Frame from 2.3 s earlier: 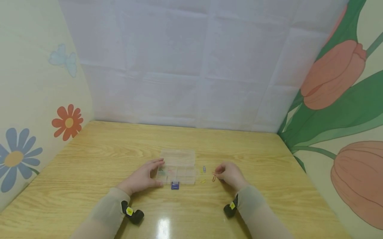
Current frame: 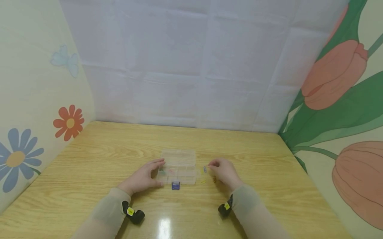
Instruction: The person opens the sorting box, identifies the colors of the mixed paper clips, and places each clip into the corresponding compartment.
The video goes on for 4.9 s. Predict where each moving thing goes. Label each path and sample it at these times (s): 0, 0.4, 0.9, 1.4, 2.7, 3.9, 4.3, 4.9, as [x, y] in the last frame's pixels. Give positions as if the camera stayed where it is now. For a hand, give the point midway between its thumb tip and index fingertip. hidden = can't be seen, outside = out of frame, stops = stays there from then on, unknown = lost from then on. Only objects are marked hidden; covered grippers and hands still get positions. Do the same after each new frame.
pink paper clip: [208, 166] [200, 165] [185, 165] [174, 167] [172, 173] stops
right hand: [202, 166] [194, 164] [180, 164] [168, 167] [186, 164] [214, 174] [217, 177] [218, 179]

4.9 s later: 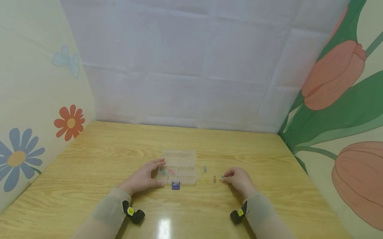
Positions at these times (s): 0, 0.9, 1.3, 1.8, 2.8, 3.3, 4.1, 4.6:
blue paper clip: [223, 177] [220, 175] [213, 169] [200, 165] [182, 167] [180, 168] [181, 172] [181, 172]
right hand: [218, 178] [215, 175] [208, 170] [195, 165] [177, 167] [175, 168] [178, 166] [191, 163]

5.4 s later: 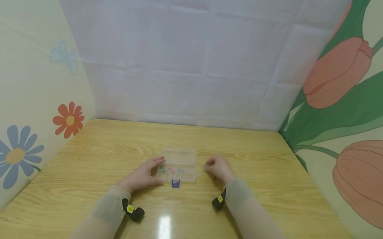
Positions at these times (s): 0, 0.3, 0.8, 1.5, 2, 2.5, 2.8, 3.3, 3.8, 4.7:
blue paper clip: [205, 167] [205, 167] [205, 167] [207, 165] [208, 162] [206, 160] [199, 158] [186, 160] [182, 164] [181, 169]
right hand: [199, 167] [198, 168] [199, 168] [201, 167] [203, 164] [200, 161] [194, 160] [182, 161] [177, 164] [180, 164]

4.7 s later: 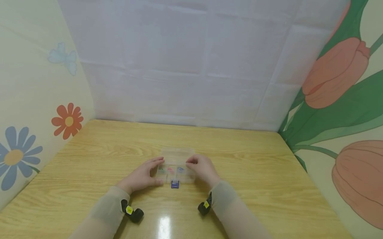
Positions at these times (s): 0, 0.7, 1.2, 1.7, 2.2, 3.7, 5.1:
yellow paper clip: [201, 173] [201, 173] [201, 173] [201, 173] [201, 173] [204, 166] [190, 167]
right hand: [180, 164] [197, 163] [200, 167] [195, 170] [195, 171] [199, 166] [184, 166]

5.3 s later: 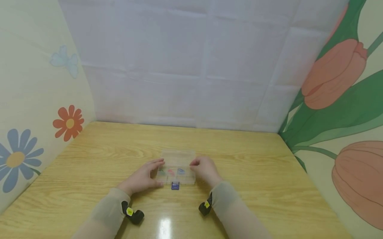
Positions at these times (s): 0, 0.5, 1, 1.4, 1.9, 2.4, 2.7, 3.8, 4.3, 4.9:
yellow paper clip: [203, 181] [203, 181] [203, 181] [203, 181] [203, 181] [203, 181] [203, 179] [192, 165] [190, 167] [189, 168]
right hand: [184, 167] [187, 166] [196, 171] [197, 178] [197, 182] [198, 182] [198, 179] [187, 165] [185, 166] [184, 167]

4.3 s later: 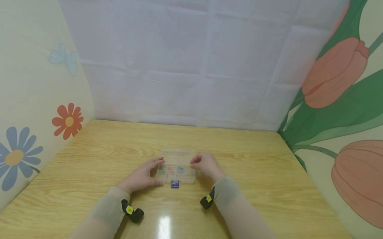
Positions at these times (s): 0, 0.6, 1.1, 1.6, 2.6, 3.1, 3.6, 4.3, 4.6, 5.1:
red paper clip: hidden hidden hidden hidden [222, 179] [221, 179] [221, 180] [221, 176] [216, 173] [203, 169]
right hand: [184, 165] [183, 166] [187, 164] [199, 166] [215, 178] [216, 181] [216, 181] [216, 178] [211, 174] [196, 170]

